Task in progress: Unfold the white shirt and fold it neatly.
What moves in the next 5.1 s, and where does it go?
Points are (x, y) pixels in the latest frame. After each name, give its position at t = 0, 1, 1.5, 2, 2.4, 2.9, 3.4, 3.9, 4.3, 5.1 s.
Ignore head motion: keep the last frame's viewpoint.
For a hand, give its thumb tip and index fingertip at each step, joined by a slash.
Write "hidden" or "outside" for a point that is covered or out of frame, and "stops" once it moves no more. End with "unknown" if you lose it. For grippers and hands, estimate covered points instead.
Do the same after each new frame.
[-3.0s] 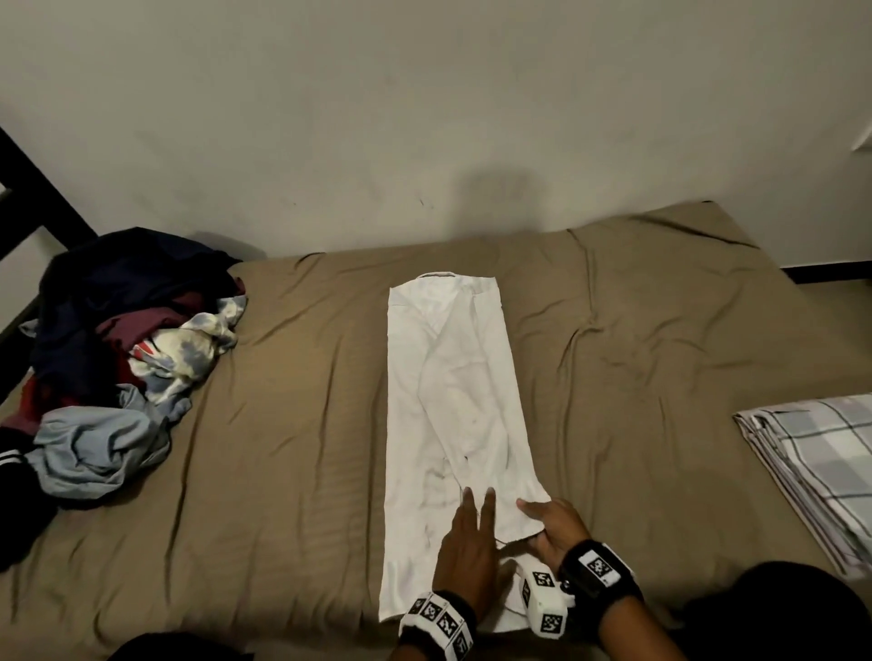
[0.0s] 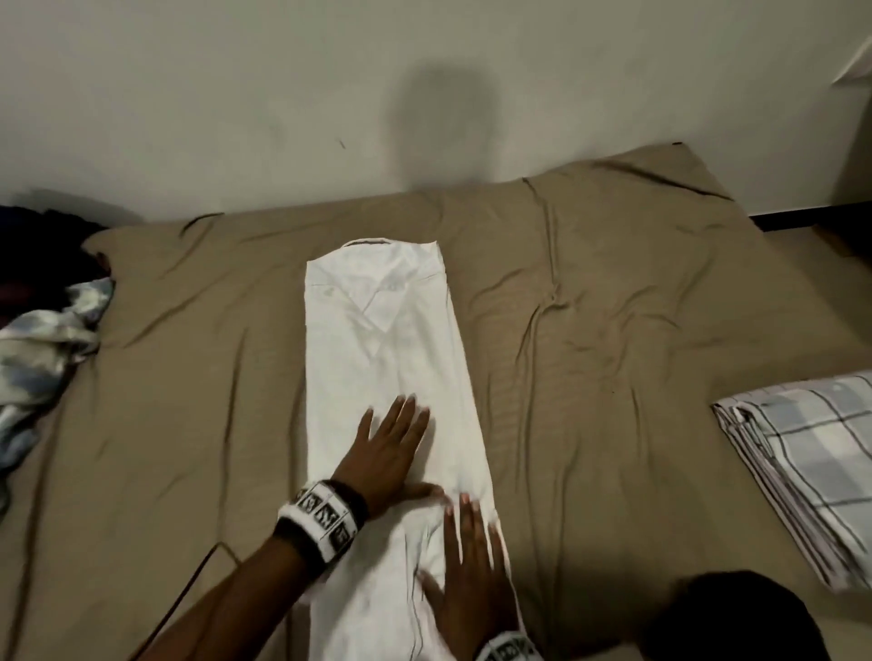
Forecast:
white button-up shirt: hidden (390, 455) (390, 455) (389, 562) (392, 431) (395, 443) (397, 481) stops

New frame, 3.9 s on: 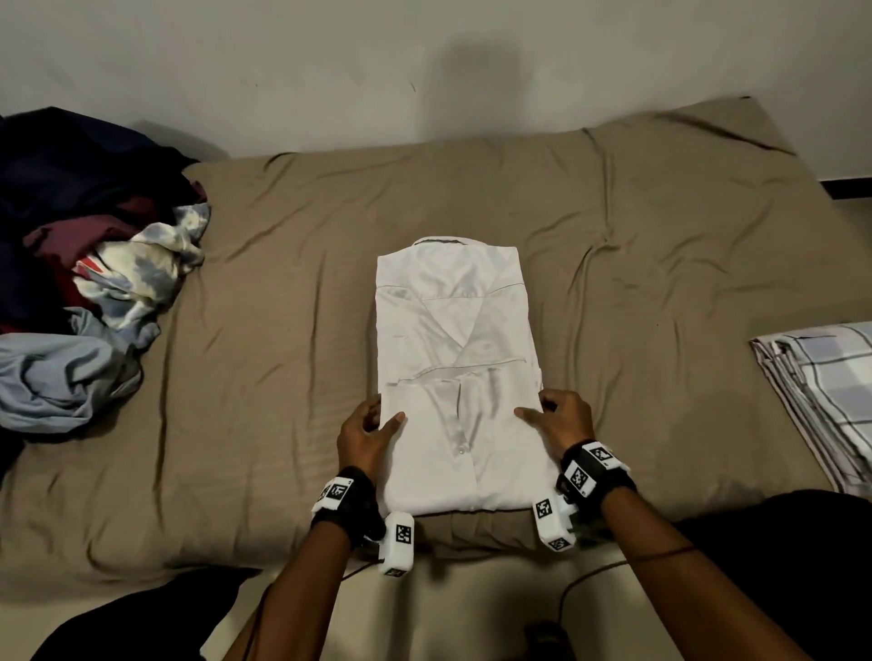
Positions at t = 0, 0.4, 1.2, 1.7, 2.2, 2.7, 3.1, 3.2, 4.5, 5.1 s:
white button-up shirt: (459, 376) (460, 372) (459, 373) (458, 374) (458, 374) (458, 374) (458, 380) (463, 404) (462, 416) (460, 419)
left hand: (403, 418)/(386, 400) (395, 411)/(390, 413) (397, 402)/(374, 384) (423, 510)/(439, 469) (383, 538)/(396, 463) (368, 522)/(402, 464) (368, 479)/(384, 455) (356, 486)/(369, 477) (389, 407)/(389, 431) (376, 432)/(377, 470)
right hand: (513, 411)/(535, 419) (531, 402)/(522, 406) (540, 393)/(552, 389) (517, 511)/(508, 462) (556, 519)/(557, 468) (571, 511)/(539, 468) (586, 460)/(560, 448) (600, 457)/(582, 459) (530, 420)/(524, 417) (533, 431)/(541, 443)

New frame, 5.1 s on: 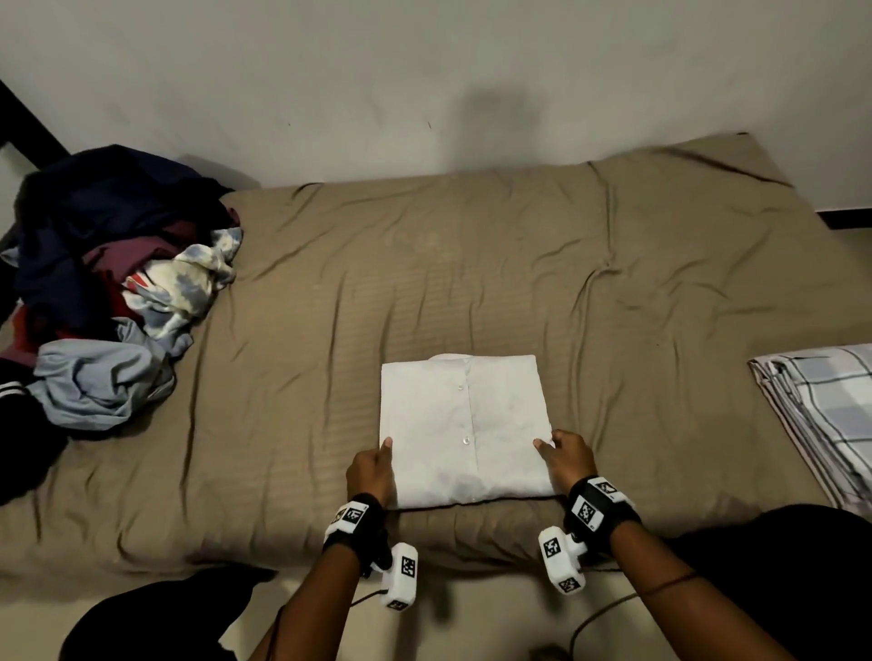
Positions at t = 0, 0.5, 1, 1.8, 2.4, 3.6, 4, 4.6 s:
white button-up shirt: (466, 429) (464, 431) (466, 429) (466, 409) (483, 452) stops
left hand: (387, 439)/(386, 474) (391, 475)/(389, 478) (467, 511)/(447, 459) (379, 446)/(389, 431) (409, 409)/(393, 413) (486, 525)/(475, 507) (468, 541)/(477, 492) (452, 505)/(467, 488)
right hand: (535, 442)/(543, 453) (550, 468)/(551, 465) (468, 510)/(477, 454) (556, 427)/(540, 418) (540, 387)/(546, 393) (482, 500)/(470, 486) (475, 454)/(476, 435) (484, 492)/(493, 476)

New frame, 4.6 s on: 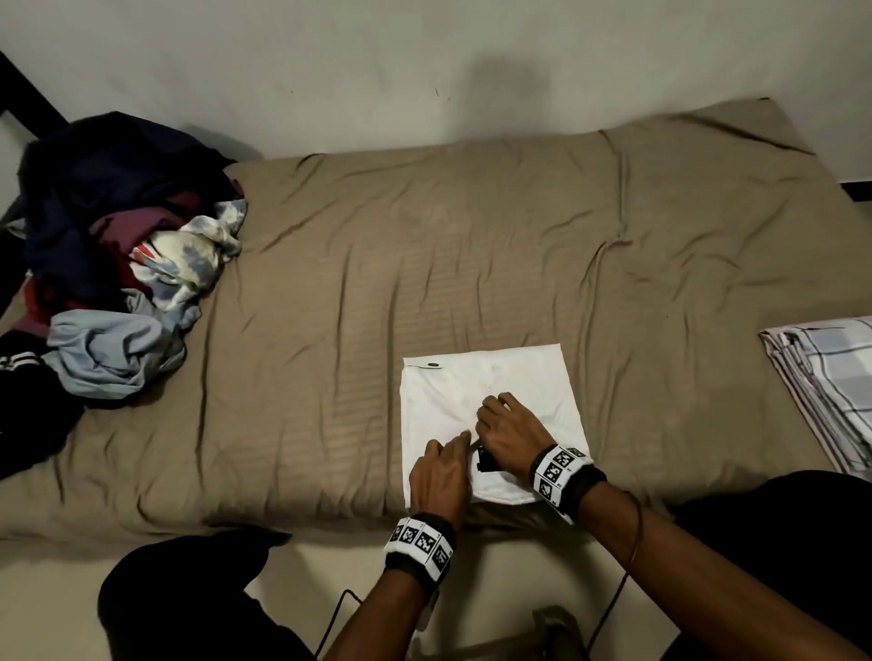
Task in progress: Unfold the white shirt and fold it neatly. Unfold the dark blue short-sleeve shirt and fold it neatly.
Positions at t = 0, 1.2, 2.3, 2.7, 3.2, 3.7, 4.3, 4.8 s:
white button-up shirt: (490, 423) (487, 424) (699, 391) outside outside outside hidden hidden
left hand: (461, 470)/(475, 455) (418, 424)/(398, 441) (590, 358)/(593, 346) outside/(869, 323) outside/(863, 376) outside/(843, 377) (453, 462)/(450, 441) unknown
right hand: (492, 459)/(501, 444) (559, 411)/(570, 414) (767, 400)/(760, 378) outside outside outside (727, 332)/(725, 345) unknown

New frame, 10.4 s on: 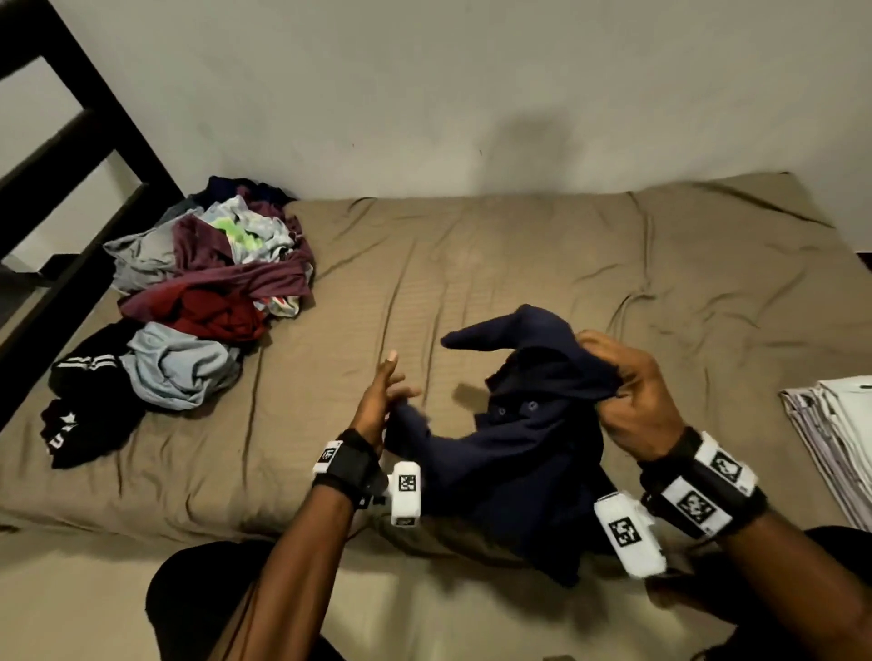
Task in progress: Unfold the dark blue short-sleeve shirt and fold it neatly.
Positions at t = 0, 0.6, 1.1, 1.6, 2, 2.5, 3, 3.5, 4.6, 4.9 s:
dark blue short-sleeve shirt: (529, 443) (548, 450) (560, 450) (604, 382) (572, 315) (546, 385) (571, 358) (629, 530) (497, 366) (501, 368)
left hand: (401, 360)/(413, 380) (499, 488)/(454, 470) (466, 439)/(456, 422) (552, 308)/(535, 282) (411, 181)/(417, 164) outside/(413, 76) (307, 195)/(277, 130) outside/(125, 266) (419, 434)/(389, 427) (419, 453)/(393, 450)
right hand: (574, 380)/(558, 374) (520, 505)/(532, 474) (514, 505)/(536, 429) (688, 340)/(690, 332) (720, 184)/(699, 196) (744, 176)/(715, 205) outside outside (567, 427)/(586, 386) (621, 455)/(647, 446)

